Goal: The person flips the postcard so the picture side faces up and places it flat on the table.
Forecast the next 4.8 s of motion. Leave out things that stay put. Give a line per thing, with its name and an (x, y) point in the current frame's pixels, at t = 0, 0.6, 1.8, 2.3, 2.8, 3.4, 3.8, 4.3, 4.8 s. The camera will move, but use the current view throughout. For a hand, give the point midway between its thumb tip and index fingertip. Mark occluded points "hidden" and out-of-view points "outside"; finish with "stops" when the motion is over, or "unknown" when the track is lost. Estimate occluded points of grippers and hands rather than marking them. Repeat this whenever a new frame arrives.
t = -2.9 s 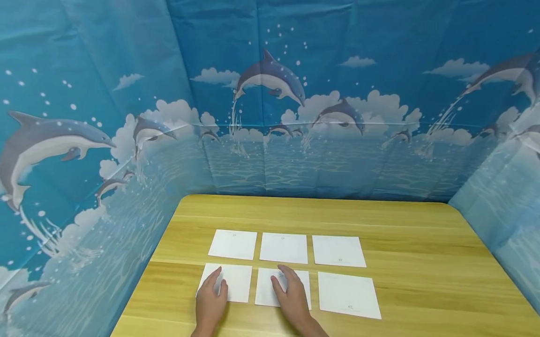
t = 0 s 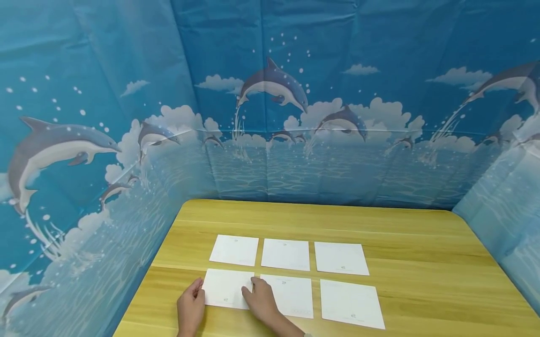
left hand: (208, 283) (210, 284) (207, 278) (205, 280) (203, 279) (203, 282) (203, 287) (202, 289) (201, 292)

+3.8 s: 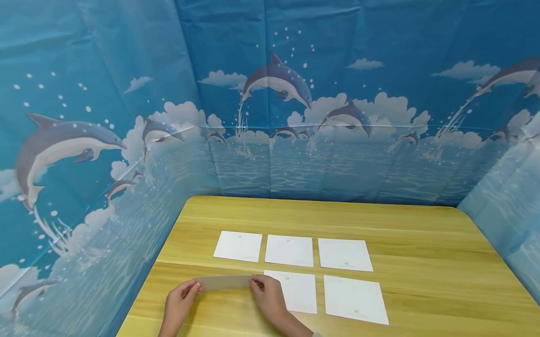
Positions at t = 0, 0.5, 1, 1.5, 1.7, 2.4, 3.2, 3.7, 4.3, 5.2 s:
left hand: (208, 283) (206, 285) (206, 288) (206, 293) (207, 291) (212, 285) (213, 286) (212, 287) (212, 287) (244, 279)
right hand: (257, 280) (260, 281) (256, 284) (256, 289) (256, 289) (254, 289) (255, 289) (254, 289) (253, 285) (275, 279)

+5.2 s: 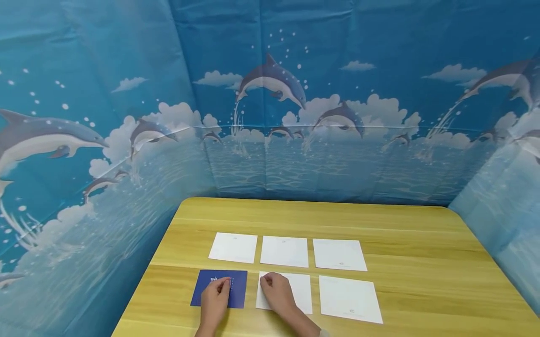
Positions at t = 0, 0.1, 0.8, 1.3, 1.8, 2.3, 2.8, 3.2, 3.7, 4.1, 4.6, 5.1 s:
left hand: (238, 280) (240, 278) (254, 277) (260, 278) (266, 279) (268, 285) (267, 283) (267, 281) (267, 278) (265, 275) (264, 273) (263, 270)
right hand: (270, 279) (273, 279) (307, 277) (320, 280) (319, 281) (319, 281) (320, 282) (318, 284) (317, 283) (314, 282) (314, 280) (313, 278)

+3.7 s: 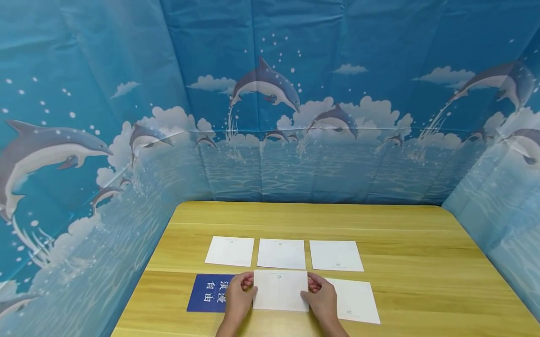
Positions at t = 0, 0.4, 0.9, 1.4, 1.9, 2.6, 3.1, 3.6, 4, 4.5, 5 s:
blue and white postcard with two large characters: (280, 290) (279, 289) (280, 288) (278, 285) (279, 285) (278, 287) (278, 287) (279, 289) (280, 291) (283, 301) (282, 304)
left hand: (264, 282) (263, 279) (261, 277) (260, 274) (260, 274) (260, 281) (259, 283) (261, 284) (260, 287) (262, 297) (263, 303)
right hand: (314, 285) (312, 284) (312, 282) (311, 280) (312, 280) (312, 285) (314, 284) (316, 284) (317, 287) (320, 296) (316, 303)

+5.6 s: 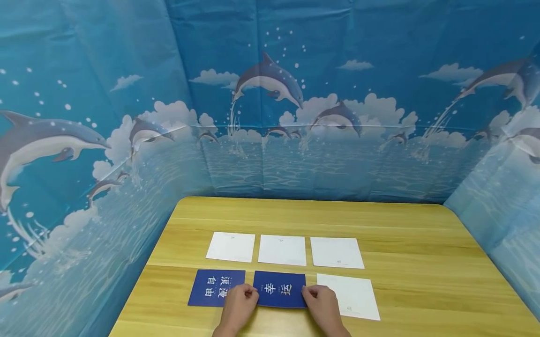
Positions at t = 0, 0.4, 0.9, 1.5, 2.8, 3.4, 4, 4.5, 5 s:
left hand: (265, 294) (265, 293) (264, 295) (264, 295) (295, 282) (318, 285) (324, 293) (326, 292) (325, 298)
right hand: (310, 291) (309, 292) (306, 293) (307, 292) (321, 293) (358, 292) (382, 292) stops

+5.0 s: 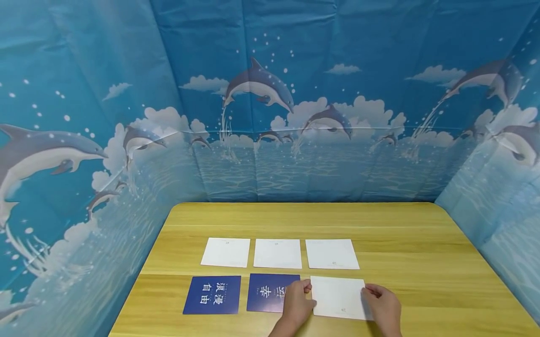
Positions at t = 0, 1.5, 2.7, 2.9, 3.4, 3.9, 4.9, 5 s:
left hand: (322, 297) (323, 282) (325, 279) (326, 281) (326, 283) (326, 287) (325, 295) (325, 297)
right hand: (375, 289) (377, 288) (381, 284) (382, 285) (382, 287) (385, 289) (382, 299) (382, 299)

